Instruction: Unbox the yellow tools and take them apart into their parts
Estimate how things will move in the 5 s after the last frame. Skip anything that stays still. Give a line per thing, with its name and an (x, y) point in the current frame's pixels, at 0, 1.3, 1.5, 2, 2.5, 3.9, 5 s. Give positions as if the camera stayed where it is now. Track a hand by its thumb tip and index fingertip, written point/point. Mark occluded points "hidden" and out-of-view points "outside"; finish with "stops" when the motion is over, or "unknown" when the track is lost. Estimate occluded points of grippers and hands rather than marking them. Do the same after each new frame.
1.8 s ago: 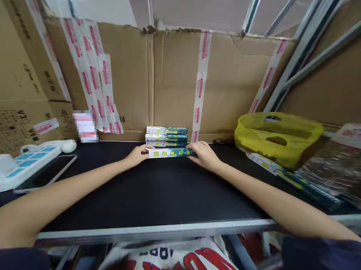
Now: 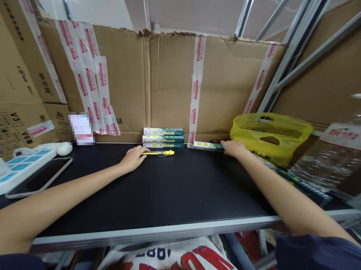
long white and green tool box: (210, 146) (225, 151) stops
yellow syringe-shaped tool: (155, 153) (157, 152) (161, 153) (159, 158) (151, 161) (150, 163) (150, 164)
small yellow end cap: (173, 153) (176, 152) (181, 155) (180, 160) (171, 158) (172, 162) (172, 162)
bent metal wire clip: (162, 155) (165, 155) (172, 160) (169, 164) hidden hidden hidden
yellow plastic end plug: (168, 153) (171, 152) (176, 155) (174, 159) (167, 159) (167, 162) (166, 163)
left hand: (146, 155)/(150, 152) (149, 155)/(153, 152) (151, 154)/(156, 151) (156, 162)/(157, 154) (166, 163)/(166, 159) (164, 165)/(167, 159) (163, 166)/(166, 163)
right hand: (226, 150)/(222, 146) (184, 157)/(180, 146) (180, 161)/(174, 153) (178, 163)/(174, 158) (172, 154)/(173, 161) (172, 156)/(176, 168) (170, 166)/(173, 164)

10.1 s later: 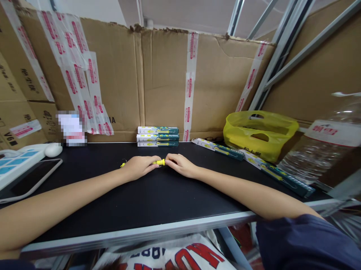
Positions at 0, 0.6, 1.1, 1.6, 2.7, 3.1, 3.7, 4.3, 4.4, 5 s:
small yellow end cap: (166, 164) (166, 166) hidden hidden (182, 154) stops
yellow plastic end plug: (161, 162) (161, 162) (162, 162) (162, 163) (163, 157) (165, 155) (163, 157) (163, 159) stops
left hand: (158, 166)/(161, 162) (158, 166)/(160, 162) (158, 166)/(160, 162) (158, 165)/(160, 161) (156, 161)/(161, 156) (156, 161)/(162, 152) (156, 163)/(161, 154) (158, 164)/(157, 160) (158, 165)/(157, 162) (159, 165)/(156, 164)
right hand: (165, 162)/(168, 165) (165, 165)/(166, 161) (166, 169)/(167, 166) (177, 153)/(181, 153) (165, 161)/(169, 163) (161, 163)/(165, 166) (164, 167)/(163, 169) (164, 163)/(163, 162) stops

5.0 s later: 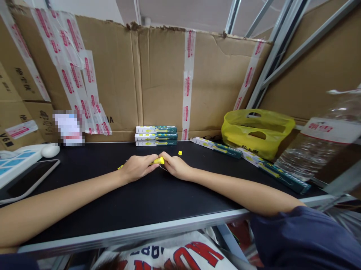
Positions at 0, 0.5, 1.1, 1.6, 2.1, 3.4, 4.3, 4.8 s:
left hand: (157, 165)/(154, 163) (158, 165)/(154, 164) (158, 166)/(152, 165) (157, 163)/(151, 163) (156, 162)/(154, 158) (157, 162)/(154, 162) (160, 162)/(157, 157) (159, 161)/(158, 154)
right hand: (162, 162)/(159, 162) (163, 163)/(161, 164) (164, 163)/(161, 163) (163, 161)/(158, 161) (161, 158)/(160, 159) (160, 164)/(164, 167) (161, 160)/(162, 158) (158, 159)/(160, 159)

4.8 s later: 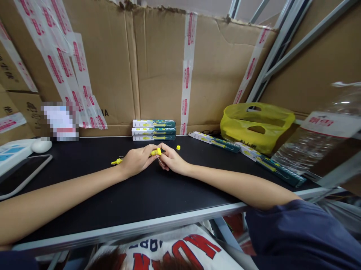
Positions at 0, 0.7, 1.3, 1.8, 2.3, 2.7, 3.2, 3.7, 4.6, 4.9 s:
bent metal wire clip: (161, 160) (173, 149) (167, 153) (156, 148) (152, 146) stops
yellow plastic end plug: (157, 151) (158, 154) (159, 160) (158, 160) (160, 158) (163, 157) (168, 152) (183, 140) (184, 142) (184, 143)
left hand: (156, 155)/(156, 149) (158, 159)/(156, 152) (160, 162)/(164, 152) (154, 155)/(154, 154) (149, 160)/(151, 159) (153, 159)/(156, 156) stops
right hand: (155, 154)/(157, 154) (172, 145)/(171, 145) (166, 148)/(163, 146) (158, 143)/(153, 144) (163, 144)/(155, 143) (160, 142)/(157, 144) (168, 154)/(168, 146) (181, 141)/(181, 137) (178, 144)/(175, 142) (186, 146)/(182, 144)

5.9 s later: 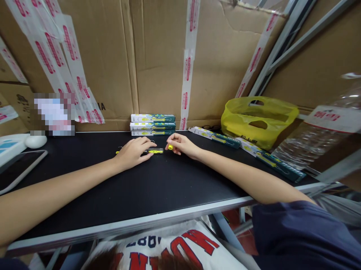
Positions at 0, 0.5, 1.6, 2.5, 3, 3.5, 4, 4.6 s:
yellow plastic end plug: (170, 147) (166, 148) (163, 149) (164, 149) (164, 149) (185, 133) (183, 139) hidden
left hand: (153, 153)/(156, 146) (166, 172)/(158, 169) (170, 175)/(161, 170) (170, 175)/(161, 169) (169, 173)/(159, 170) (159, 157)/(158, 154) (157, 160)/(159, 157) (155, 156)/(157, 154)
right hand: (167, 140)/(170, 142) (165, 142)/(167, 142) (162, 143)/(165, 143) (160, 144)/(165, 144) (162, 145)/(166, 143) (180, 135)/(181, 132) (187, 139)/(179, 134) (177, 150)/(173, 149)

